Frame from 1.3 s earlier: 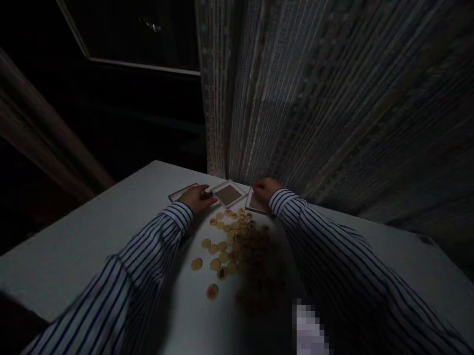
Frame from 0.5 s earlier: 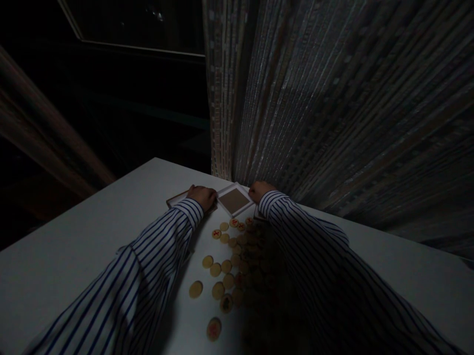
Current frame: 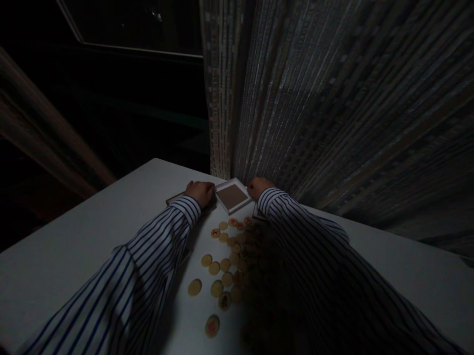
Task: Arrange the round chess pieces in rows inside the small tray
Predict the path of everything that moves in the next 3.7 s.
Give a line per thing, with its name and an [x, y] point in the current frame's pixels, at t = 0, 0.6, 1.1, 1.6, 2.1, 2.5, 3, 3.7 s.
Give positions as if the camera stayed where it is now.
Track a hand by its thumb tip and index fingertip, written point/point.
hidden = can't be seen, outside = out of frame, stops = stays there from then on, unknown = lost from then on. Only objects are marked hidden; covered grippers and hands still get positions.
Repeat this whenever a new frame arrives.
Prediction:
small square white tray with brown base: [233, 196] [235, 184] [236, 185] [241, 192] [255, 202] [271, 211] [293, 228] [328, 263]
left hand: [212, 188]/[215, 188] [214, 176]/[215, 170] [213, 177]/[212, 171] [215, 182]/[212, 174] [223, 187]/[220, 179] [233, 190]/[231, 183] [252, 201]/[252, 192] [286, 232]/[279, 214]
right hand: [246, 192]/[247, 187] [254, 179]/[251, 181] [259, 181]/[255, 182] [267, 188]/[262, 187] [280, 196]/[275, 192] [298, 206]/[291, 201] [314, 223]/[313, 217] [346, 258]/[344, 251]

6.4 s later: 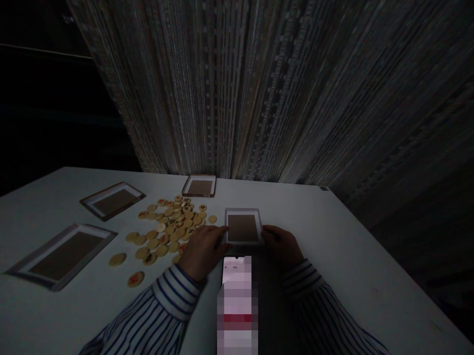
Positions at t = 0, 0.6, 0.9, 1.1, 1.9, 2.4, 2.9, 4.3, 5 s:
left hand: [227, 245]/[227, 228] [227, 245]/[228, 233] [226, 246]/[228, 233] [225, 246]/[228, 233] [225, 246]/[228, 235] [225, 244]/[226, 231] [222, 239]/[223, 229] [169, 231]/[173, 228] [158, 243]/[161, 237]

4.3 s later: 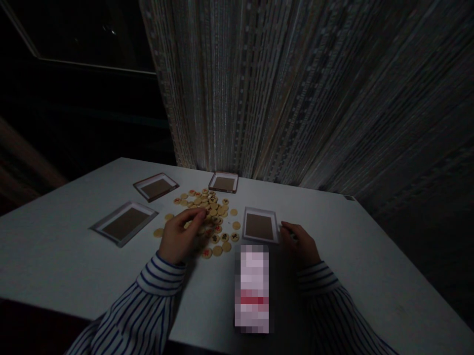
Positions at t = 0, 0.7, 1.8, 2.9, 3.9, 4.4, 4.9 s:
left hand: [204, 213]/[206, 212] [195, 221]/[195, 218] [203, 222]/[206, 215] [207, 241]/[207, 233] [206, 241]/[207, 233] [202, 224]/[205, 219] [200, 217]/[203, 214]
right hand: [283, 230]/[278, 224] [280, 230]/[277, 223] [228, 215]/[224, 213] [216, 238]/[217, 239] [219, 237]/[219, 236] [220, 225]/[222, 225] [218, 223]/[218, 221]

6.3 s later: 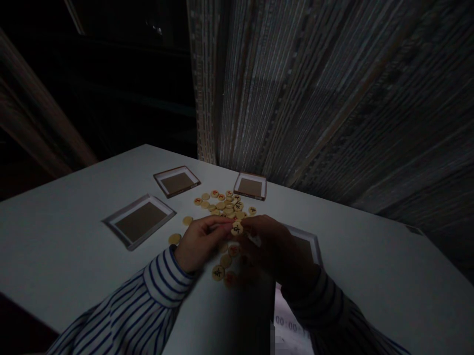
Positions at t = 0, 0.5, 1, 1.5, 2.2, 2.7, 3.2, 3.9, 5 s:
round wooden chess piece with black character: [237, 229] [233, 230] [227, 225] [229, 225] [283, 219] [315, 199] [324, 216] [323, 226] [328, 255]
left hand: [237, 226]/[236, 224] [235, 227]/[237, 222] [235, 228]/[230, 218] [233, 222]/[233, 219] [295, 218]/[286, 213] [323, 201]/[313, 191] [326, 214]/[324, 212] [320, 220]/[317, 217] [290, 226]/[288, 219]
right hand: [240, 235]/[241, 237] [240, 238]/[238, 241] [253, 232]/[250, 233] [282, 237]/[271, 225] [320, 245]/[303, 232] [348, 233]/[330, 219] [330, 230]/[322, 211] [326, 235]/[319, 222] [333, 265]/[323, 259]

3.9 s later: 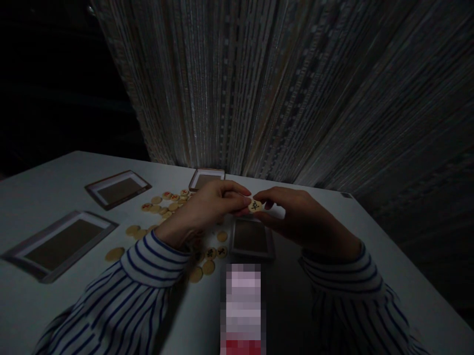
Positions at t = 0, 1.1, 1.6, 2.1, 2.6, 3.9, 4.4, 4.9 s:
round wooden chess piece with black character: [256, 206] [271, 231] [270, 238] [270, 242] hidden hidden hidden hidden
left hand: [251, 201]/[252, 199] [236, 213]/[238, 206] [235, 216]/[238, 209] [229, 220]/[232, 221] stops
right hand: [257, 214]/[252, 204] [275, 239]/[268, 236] [273, 245]/[265, 244] [268, 248]/[263, 247] [267, 248]/[262, 246] [270, 247]/[262, 249] stops

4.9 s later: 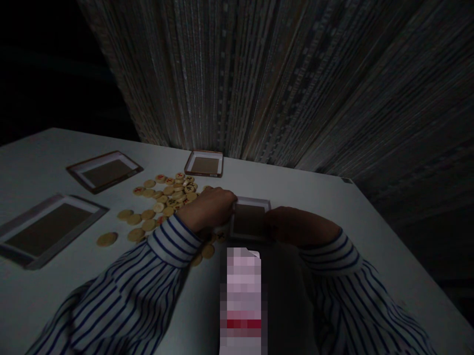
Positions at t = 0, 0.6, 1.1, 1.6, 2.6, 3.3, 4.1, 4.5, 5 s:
left hand: [231, 207]/[233, 207] [232, 207]/[234, 207] [231, 207]/[233, 207] [231, 208]/[233, 207] [229, 201]/[232, 202] [221, 189]/[219, 195] [214, 188]/[218, 182] [216, 185]/[222, 176] [210, 181]/[214, 174]
right hand: [273, 231]/[264, 235] [273, 231]/[266, 237] [274, 218]/[274, 220] [275, 218]/[277, 220] [272, 215]/[275, 217] [271, 218]/[271, 220] [258, 218]/[259, 222] [252, 222]/[253, 223] [246, 222]/[248, 224]

